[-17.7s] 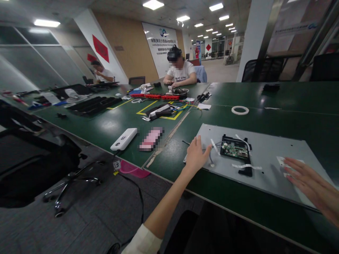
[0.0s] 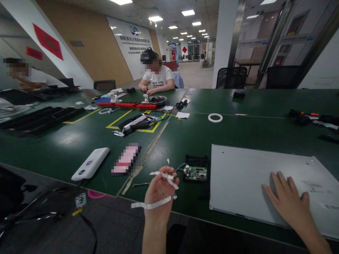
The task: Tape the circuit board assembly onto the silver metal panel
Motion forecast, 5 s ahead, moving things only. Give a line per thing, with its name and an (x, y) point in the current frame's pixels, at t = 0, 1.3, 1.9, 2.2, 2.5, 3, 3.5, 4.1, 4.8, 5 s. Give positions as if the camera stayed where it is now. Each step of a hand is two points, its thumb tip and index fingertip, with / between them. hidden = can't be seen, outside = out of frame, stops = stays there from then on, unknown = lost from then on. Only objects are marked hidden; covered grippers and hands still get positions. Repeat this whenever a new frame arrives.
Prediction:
silver metal panel: (270, 185) (256, 186) (256, 186) (251, 183) (239, 180) (226, 180) stops
circuit board assembly in black frame: (197, 171) (206, 171) (263, 184) (263, 184) (263, 184) (263, 184) (234, 181) (230, 177) (234, 174) (234, 174)
white tape strip: (172, 183) (162, 196) (175, 194) (177, 193) (176, 192) (177, 191) (181, 192) (200, 191) (218, 173) (217, 173)
white tape strip: (160, 174) (150, 187) (163, 184) (166, 183) (166, 183) (167, 183) (170, 183) (189, 178) (214, 179) (217, 181)
white tape strip: (151, 205) (140, 221) (154, 216) (157, 214) (158, 212) (160, 210) (164, 210) (183, 206) (211, 215) (214, 218)
left hand: (163, 174)/(166, 169) (152, 185)/(156, 182) (167, 183)/(171, 180) (169, 182)/(173, 180) (170, 181)/(173, 180) (172, 182)/(175, 179) (177, 182)/(179, 180) (198, 176)/(199, 179) (228, 183)/(232, 178) (234, 189)/(233, 175)
right hand: (268, 189)/(272, 177) (216, 177)/(213, 149) (289, 174)/(288, 157) (302, 170)/(302, 161) (287, 168)/(286, 159) (250, 178)/(253, 158) (239, 186)/(238, 160) (234, 184)/(234, 159) (231, 189)/(228, 187) (231, 190)/(230, 180)

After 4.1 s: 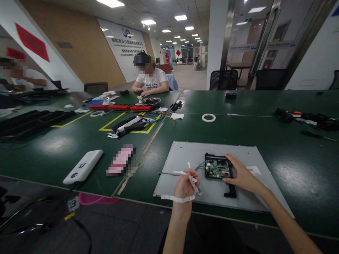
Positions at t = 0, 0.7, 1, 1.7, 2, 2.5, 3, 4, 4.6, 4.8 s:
white tape strip: (194, 185) (210, 166) (209, 167) (222, 172) (230, 172) (228, 156) (223, 147) (230, 162) stops
white tape strip: (183, 174) (206, 172) (209, 174) (214, 173) (205, 162) (211, 144) (209, 145) (220, 151) stops
white tape strip: (178, 199) (203, 205) (206, 207) (206, 205) (200, 186) (211, 164) (211, 165) (220, 166) stops
left hand: (192, 171)/(193, 174) (218, 175)/(222, 171) (223, 180)/(223, 168) (223, 179)/(227, 166) (215, 162)/(210, 153) (221, 147)/(212, 135) (216, 145)/(209, 135) (229, 155)/(226, 153) (228, 156)/(226, 151) (229, 157)/(224, 150)
right hand: (226, 178)/(225, 155) (221, 181)/(219, 180) (221, 181)/(221, 173) (231, 180)/(229, 186) (239, 176)/(238, 183) (231, 158)/(231, 163) (229, 153)/(228, 157) (235, 166)/(236, 173) (234, 170)/(238, 172) (236, 172)/(238, 174)

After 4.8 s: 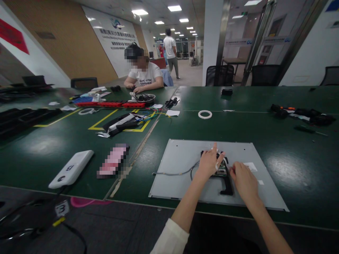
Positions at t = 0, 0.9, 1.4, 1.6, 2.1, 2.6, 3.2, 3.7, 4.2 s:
circuit board assembly in black frame: (220, 169) (212, 165) stops
white tape strip: (225, 162) (219, 157) stops
white tape strip: (216, 150) (219, 159) (231, 160) (228, 159) (213, 166) (213, 162) (200, 158) (204, 158) (200, 160)
white tape strip: (217, 166) (202, 173) (193, 174) (188, 173) (191, 180) (195, 167) (188, 169) stops
left hand: (225, 155)/(220, 148) (223, 157)/(234, 161) (208, 154)/(216, 156) (198, 149)/(207, 150) (197, 154)/(202, 154) (178, 163)/(177, 159) (182, 176)/(183, 162) (181, 173)/(186, 161) (182, 177)/(192, 166)
right hand: (232, 170)/(235, 171) (231, 168)/(227, 164) (238, 171)/(235, 170) (225, 177)/(227, 165) (208, 182)/(215, 172) (205, 173)/(213, 166) (198, 173)/(201, 163) (198, 172)/(204, 161) (194, 175)/(200, 162)

